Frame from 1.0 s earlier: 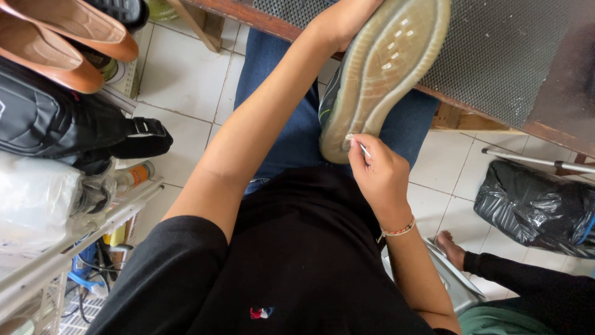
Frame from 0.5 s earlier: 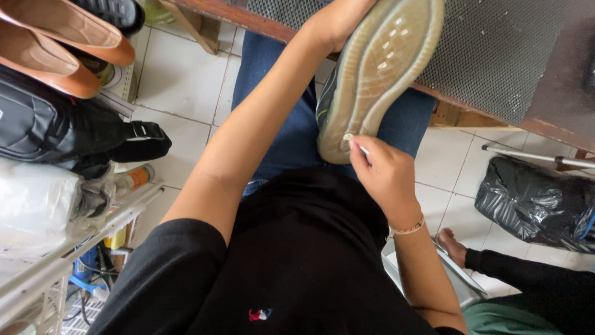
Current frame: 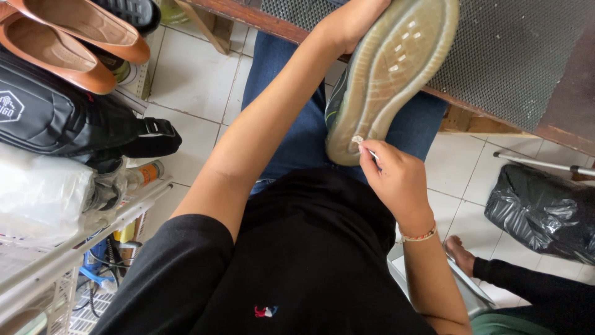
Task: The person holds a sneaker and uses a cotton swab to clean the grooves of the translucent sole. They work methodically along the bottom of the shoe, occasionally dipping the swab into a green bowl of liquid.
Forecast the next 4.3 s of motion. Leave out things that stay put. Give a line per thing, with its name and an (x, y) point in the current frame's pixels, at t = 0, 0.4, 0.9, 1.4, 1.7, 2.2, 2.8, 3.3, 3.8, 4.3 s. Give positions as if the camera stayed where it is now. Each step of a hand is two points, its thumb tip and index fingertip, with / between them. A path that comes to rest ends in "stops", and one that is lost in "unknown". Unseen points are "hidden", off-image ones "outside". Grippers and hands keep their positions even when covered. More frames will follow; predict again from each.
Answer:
sneaker with translucent sole: (390, 76) (385, 73) (376, 80) (374, 80) (372, 80) (379, 85) (382, 77) stops
white cotton swab: (369, 151) (419, 143) (517, 38) (502, 41) (502, 45) (487, 47) (493, 55) stops
right hand: (362, 146)/(362, 146) (406, 140)/(409, 136) (514, 36)/(517, 28) (502, 37)/(503, 33) (503, 39)/(502, 36) (490, 45)/(488, 40) (351, 145)/(429, 97) (348, 141)/(404, 96) (361, 137)/(402, 97) (357, 138)/(400, 96)

